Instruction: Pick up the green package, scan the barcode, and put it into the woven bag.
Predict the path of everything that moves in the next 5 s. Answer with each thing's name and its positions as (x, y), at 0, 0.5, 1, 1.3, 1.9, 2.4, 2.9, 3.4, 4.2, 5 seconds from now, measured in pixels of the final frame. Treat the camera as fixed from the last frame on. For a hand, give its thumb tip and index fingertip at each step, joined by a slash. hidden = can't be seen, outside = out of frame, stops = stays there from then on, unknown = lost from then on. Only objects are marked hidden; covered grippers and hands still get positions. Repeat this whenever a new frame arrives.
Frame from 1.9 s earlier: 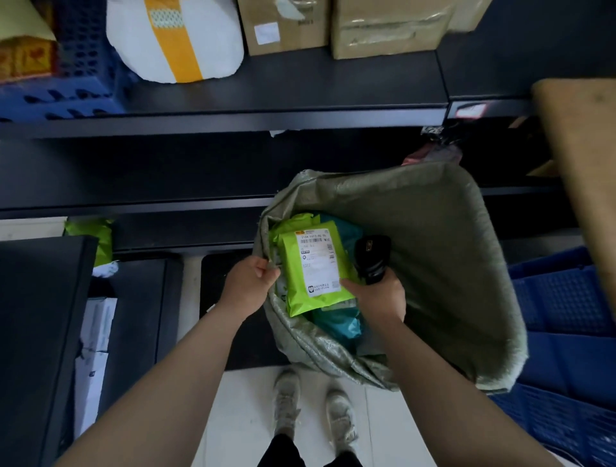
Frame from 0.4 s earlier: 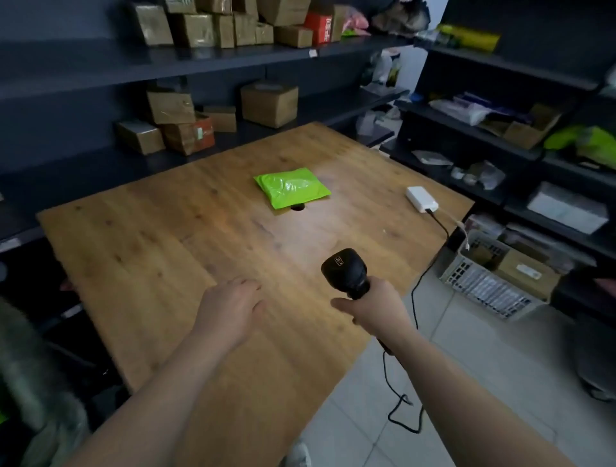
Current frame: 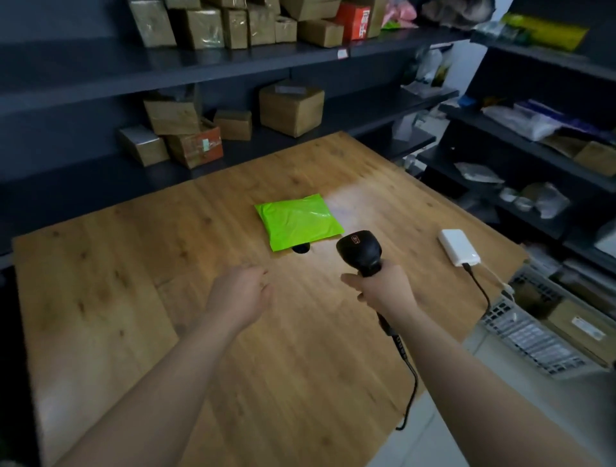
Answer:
black barcode scanner: (367, 264) (344, 208) (338, 203) (339, 205) (328, 262) (325, 274) (312, 268) (312, 246) (329, 273) (318, 271)
green package with white label: (299, 222) (301, 217) (300, 221) (293, 228) (279, 285) (280, 299) (265, 289) (222, 264) (230, 283) (222, 295)
left hand: (270, 284)/(265, 274) (279, 238)/(260, 230) (271, 240)/(253, 229) (271, 247)/(263, 246) (249, 296)/(251, 286) (266, 319)/(265, 325) (263, 300)/(241, 298) (231, 293)/(200, 278) (232, 312)/(207, 302) (215, 322)/(193, 317)
right hand: (343, 277)/(359, 281) (331, 216)/(343, 217) (323, 205)/(329, 209) (323, 203)/(324, 207) (311, 273)/(308, 275) (306, 279)/(309, 278) (292, 274)/(295, 276) (287, 258)/(308, 265) (304, 287)/(319, 293) (294, 290)/(302, 290)

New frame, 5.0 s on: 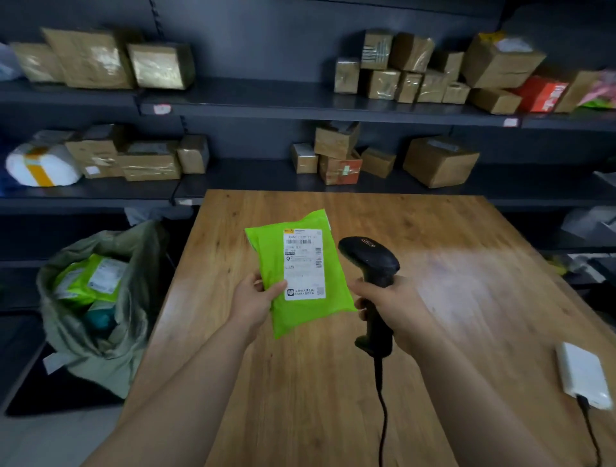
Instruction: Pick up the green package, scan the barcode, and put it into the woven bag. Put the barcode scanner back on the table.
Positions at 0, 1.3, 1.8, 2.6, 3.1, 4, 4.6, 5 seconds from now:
black barcode scanner: (373, 280) (0, 302) (82, 251) (114, 258) (120, 272) (116, 270) (69, 277) (89, 356)
green package with white label: (299, 272) (14, 314) (83, 269) (115, 274) (118, 289) (116, 286) (119, 276) (119, 276)
gray-green woven bag: (101, 303) (101, 303) (101, 303) (138, 279) (150, 293) (147, 292) (128, 298) (128, 298)
left hand: (286, 286)/(274, 276) outside (29, 259)/(33, 255) (51, 252)/(47, 257) (60, 267)/(61, 271) (59, 268)/(59, 273) (20, 267)/(35, 261) (55, 319)/(80, 306)
right hand: (348, 284)/(354, 288) outside (64, 263)/(70, 262) (91, 271)/(104, 272) (101, 283)/(114, 281) (101, 281)/(110, 281) (47, 289)/(63, 294) (65, 369)/(75, 379)

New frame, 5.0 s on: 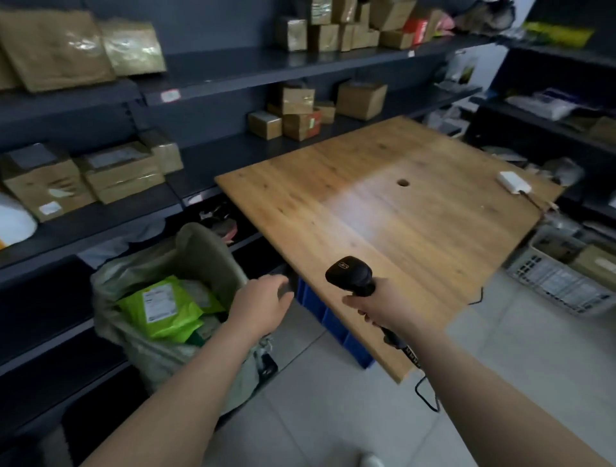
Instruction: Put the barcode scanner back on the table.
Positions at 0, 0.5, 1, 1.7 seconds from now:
black barcode scanner: (357, 282) (463, 232) (438, 202) (407, 196)
left hand: (293, 287)/(287, 277) (424, 239)/(408, 223) (439, 185)/(424, 182) (397, 190)/(381, 191)
right hand: (346, 302)/(355, 304) (472, 252)/(458, 238) (452, 217)/(442, 200) (426, 195)/(414, 191)

